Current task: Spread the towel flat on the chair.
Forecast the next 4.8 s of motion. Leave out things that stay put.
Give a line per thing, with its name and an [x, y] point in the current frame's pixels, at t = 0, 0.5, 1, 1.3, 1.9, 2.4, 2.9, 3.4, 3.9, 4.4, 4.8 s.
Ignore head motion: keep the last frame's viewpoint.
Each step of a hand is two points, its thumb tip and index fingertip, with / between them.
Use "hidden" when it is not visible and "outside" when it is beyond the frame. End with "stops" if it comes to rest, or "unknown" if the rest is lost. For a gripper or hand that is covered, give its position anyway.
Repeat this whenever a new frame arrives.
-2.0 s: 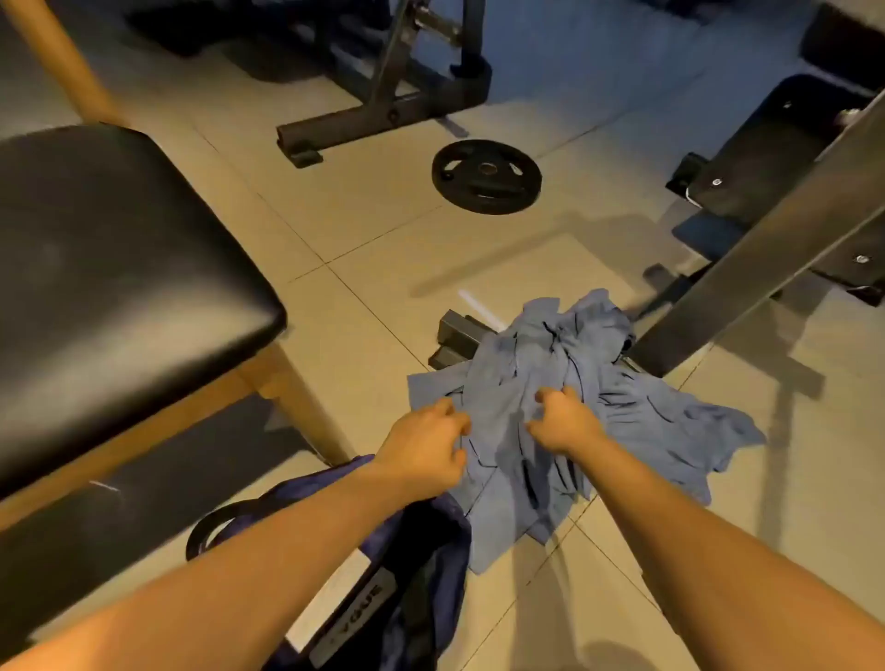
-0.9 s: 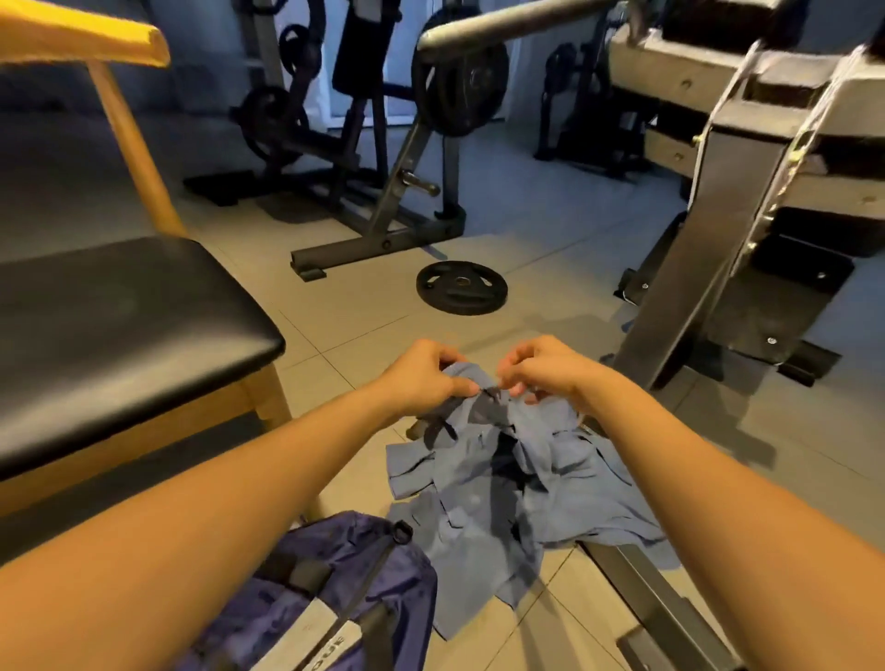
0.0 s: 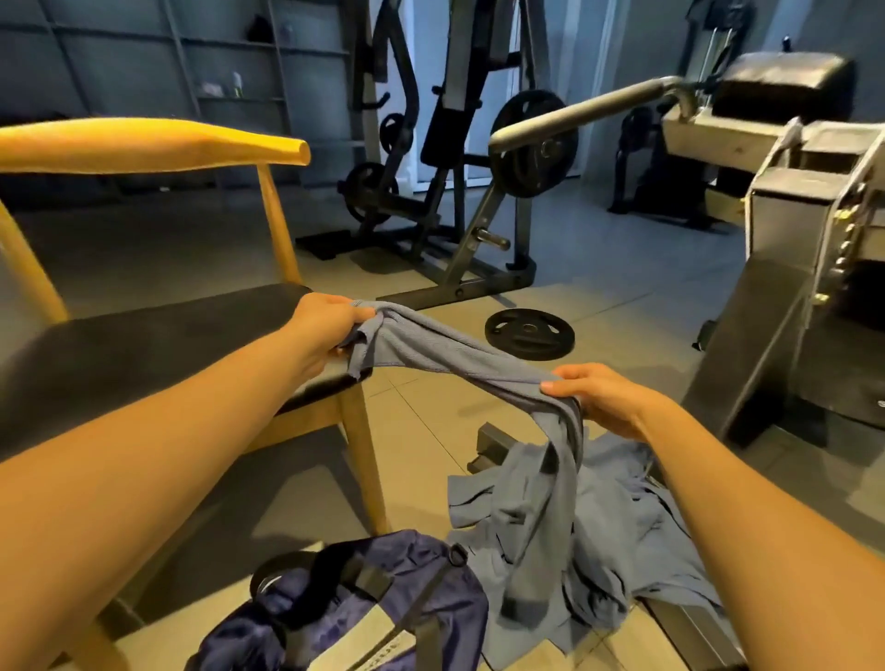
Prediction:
grey-blue towel: [519, 394] [368, 264] [159, 371] [106, 355] [169, 352] [179, 339] [192, 335] [202, 342] [192, 295] [199, 348] [210, 355]
left hand: [372, 313]/[371, 322] [171, 272]/[184, 277] [15, 295]/[11, 298] outside/[9, 262] outside [87, 276]/[97, 243] [31, 258]/[43, 264] [2, 268]/[17, 286] [18, 207]/[29, 212] [138, 318]/[147, 324] [157, 331]/[169, 317]
right hand: [531, 386]/[536, 397] [379, 209]/[391, 215] [205, 386]/[210, 394] [93, 339]/[95, 310] [156, 267]/[195, 313] [124, 260]/[133, 265] [196, 241]/[219, 266] [278, 253]/[278, 257] [297, 177]/[306, 198] [272, 248]/[277, 261] [295, 282]/[294, 267]

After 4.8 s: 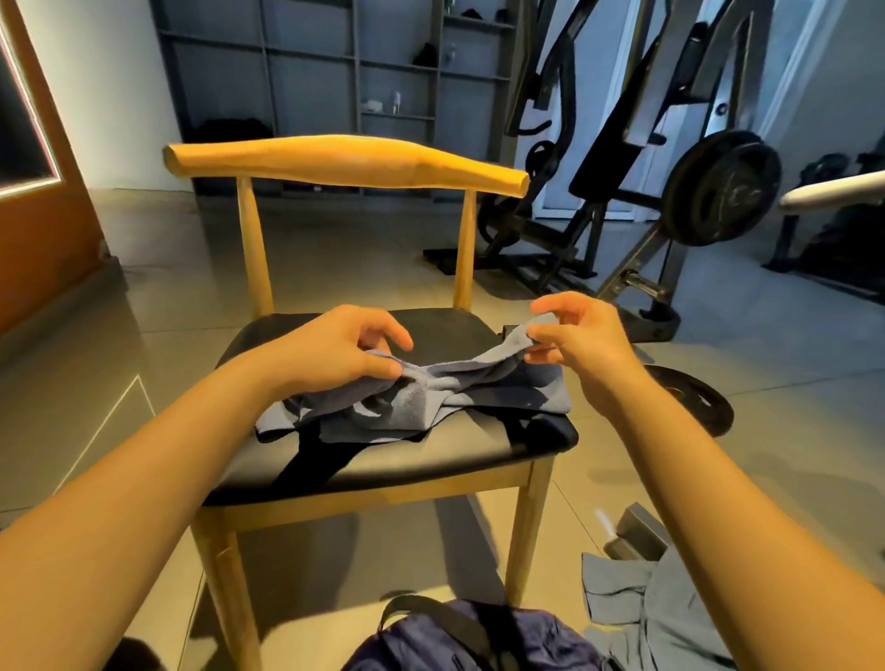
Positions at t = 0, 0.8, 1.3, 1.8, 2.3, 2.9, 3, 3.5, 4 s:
grey-blue towel: [429, 392] [409, 399] [404, 401] [400, 404] [413, 407] [440, 394] [438, 397] [486, 431] [481, 438]
left hand: [403, 366]/[413, 352] [452, 359]/[445, 354] [440, 347]/[450, 345] [450, 339]/[437, 337] [451, 350]/[453, 350] [361, 403]/[362, 404] [356, 380]/[356, 381] [494, 392]/[498, 392] [489, 417]/[481, 420]
right hand: [535, 333]/[533, 315] [481, 333]/[485, 327] [459, 333]/[460, 313] [447, 346]/[445, 331] [451, 350]/[452, 343] [567, 354]/[564, 339] [576, 371]/[575, 356] [566, 449]/[564, 449] [548, 395]/[545, 405]

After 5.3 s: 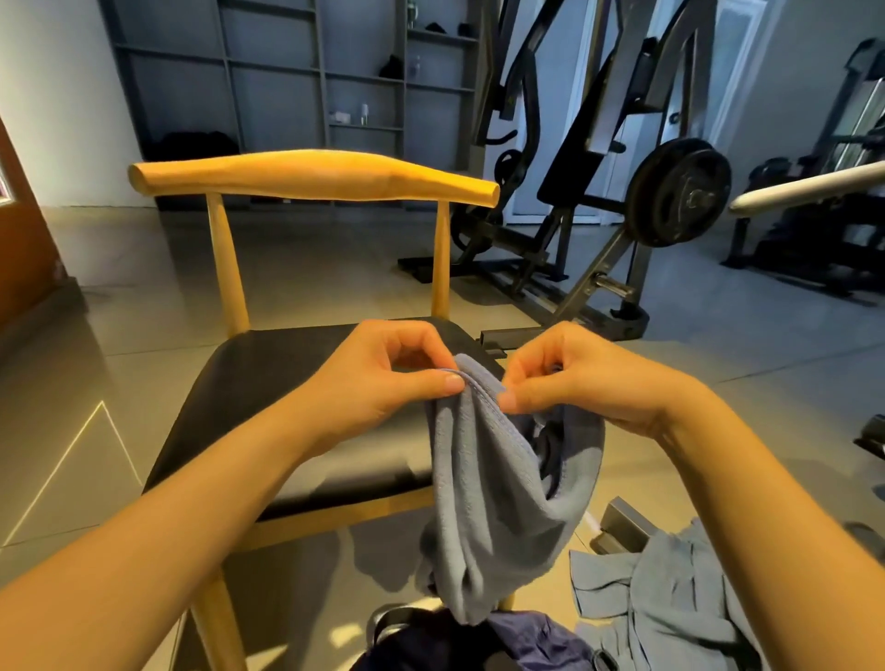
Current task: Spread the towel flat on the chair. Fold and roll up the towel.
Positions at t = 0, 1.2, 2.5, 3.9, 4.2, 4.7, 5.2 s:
grey-blue towel: [501, 484] [476, 447] [423, 420] [361, 444] [355, 445] [352, 408] [337, 394]
left hand: [458, 378]/[454, 378] [388, 376]/[365, 386] [255, 346]/[263, 362] [274, 332]/[265, 350] [283, 343]/[270, 348] [269, 317]/[262, 321] [249, 420]/[211, 429]
right hand: [495, 397]/[503, 412] [571, 341]/[562, 374] [551, 295]/[540, 300] [435, 326]/[433, 334] [424, 334]/[427, 340] [433, 320]/[431, 318] [445, 411]/[466, 428]

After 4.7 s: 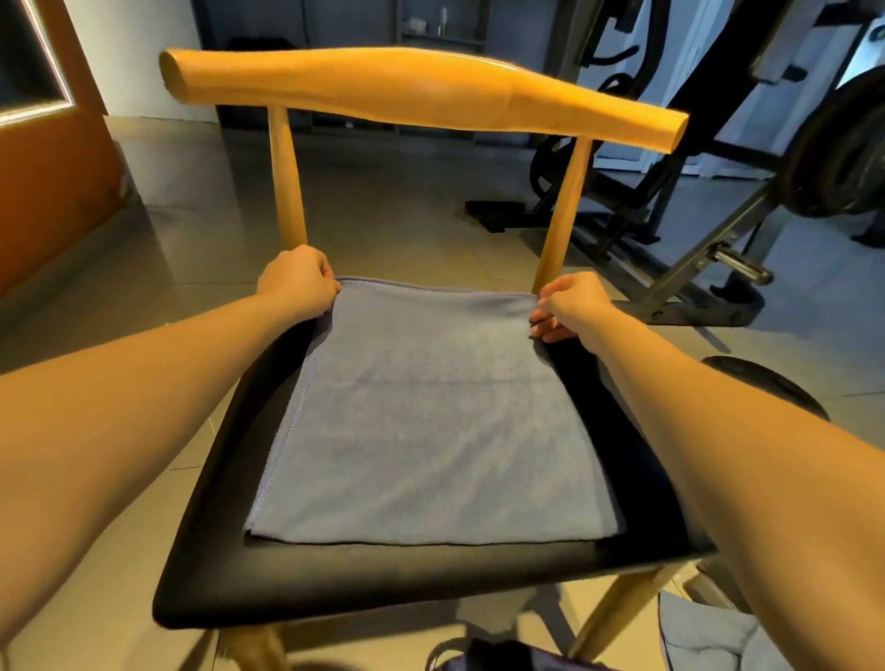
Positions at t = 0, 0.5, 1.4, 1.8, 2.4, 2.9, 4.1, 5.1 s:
grey-blue towel: [433, 412] [434, 425] [447, 452] [462, 476] [459, 426] [451, 431] [446, 417] [477, 430]
left hand: [338, 283]/[330, 288] [313, 449]/[264, 457] [308, 575]/[301, 539] [244, 508]/[262, 525] [298, 324]/[314, 334] [317, 347]/[314, 364] [375, 285]/[388, 255] [449, 532]/[455, 504]
right hand: [547, 308]/[544, 304] [583, 465]/[611, 495] [630, 521]/[627, 513] [690, 557]/[673, 542] [624, 351]/[609, 358] [573, 388]/[574, 397] [547, 456]/[538, 441] [572, 458]/[556, 462]

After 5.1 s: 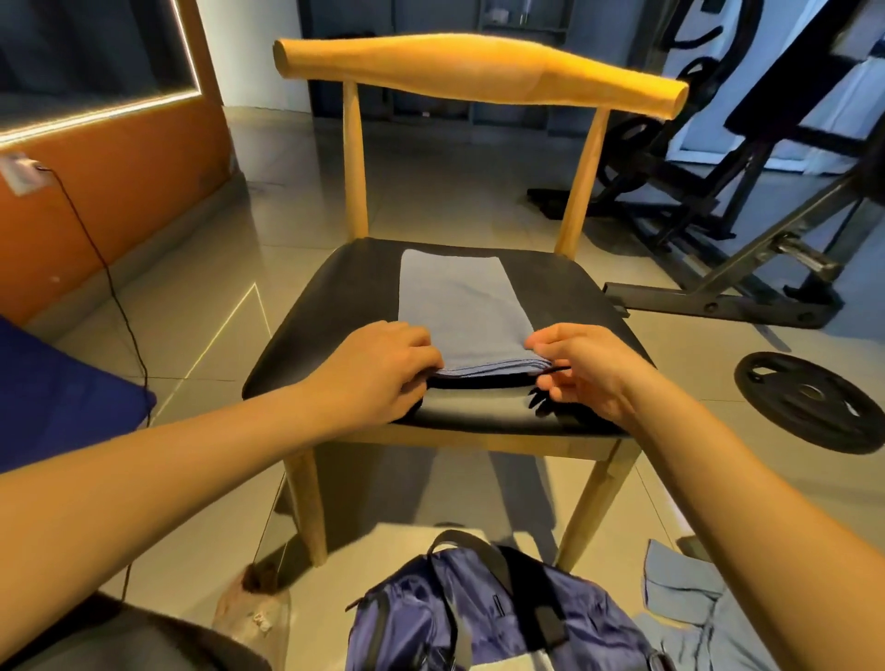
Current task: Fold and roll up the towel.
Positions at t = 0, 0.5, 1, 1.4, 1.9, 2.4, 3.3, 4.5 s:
grey-blue towel: [463, 315] [464, 318] [463, 324] [462, 320] [460, 327] [464, 326] [461, 331] [458, 333]
left hand: [432, 379]/[441, 365] [421, 344]/[424, 341] [415, 345]/[407, 346] [412, 364]/[418, 350] [399, 337]/[379, 365] [416, 364]/[416, 341] [417, 352]/[413, 330] [410, 312]/[421, 301]
right hand: [536, 348]/[523, 351] [516, 359]/[514, 359] [512, 356]/[527, 355] [511, 378]/[512, 361] [514, 358]/[535, 382] [513, 382]/[513, 362] [507, 375]/[511, 347] [498, 353]/[509, 354]

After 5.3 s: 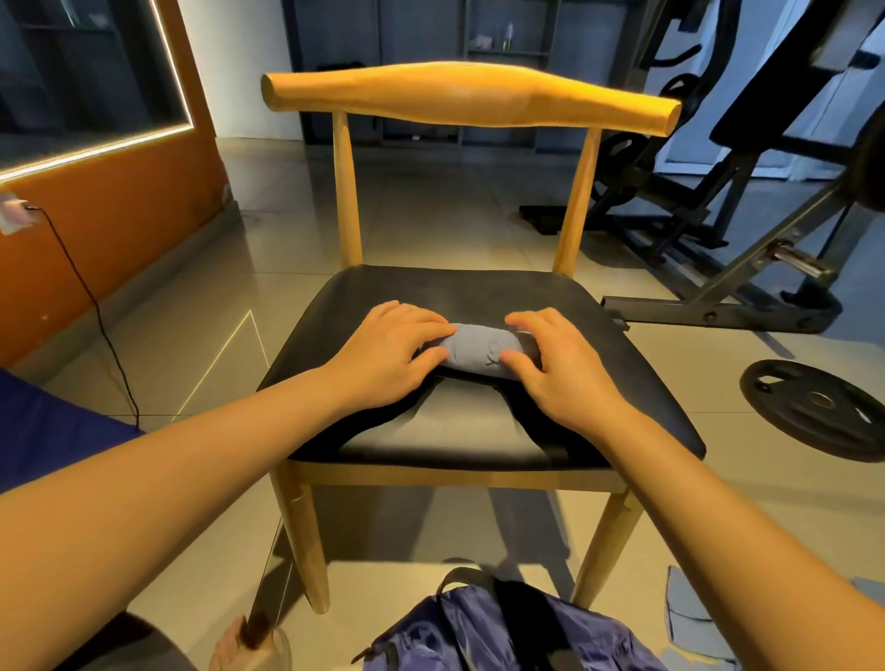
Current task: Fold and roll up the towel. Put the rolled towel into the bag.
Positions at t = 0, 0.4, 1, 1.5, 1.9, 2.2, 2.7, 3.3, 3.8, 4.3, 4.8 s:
grey-blue towel: [474, 350] [480, 339] [483, 341] [486, 334] [488, 332] [490, 331] [476, 330] stops
navy duffel bag: [509, 631] [509, 631] [509, 631] [509, 631] [509, 631] [509, 631] [509, 631] [509, 631] outside outside outside
left hand: [446, 346]/[457, 323] [446, 345]/[460, 310] [451, 359]/[460, 307] [465, 310]/[469, 307] [470, 318]/[469, 304] [473, 326]/[470, 300] [486, 397]/[480, 384] outside outside [384, 650]/[392, 640] outside
right hand: [504, 351]/[503, 324] [512, 344]/[511, 314] [505, 373]/[512, 312] [513, 324]/[524, 351] [511, 323]/[517, 311] [507, 340]/[521, 308] [577, 370]/[602, 393] outside outside [536, 656]/[517, 665] [683, 665]/outside

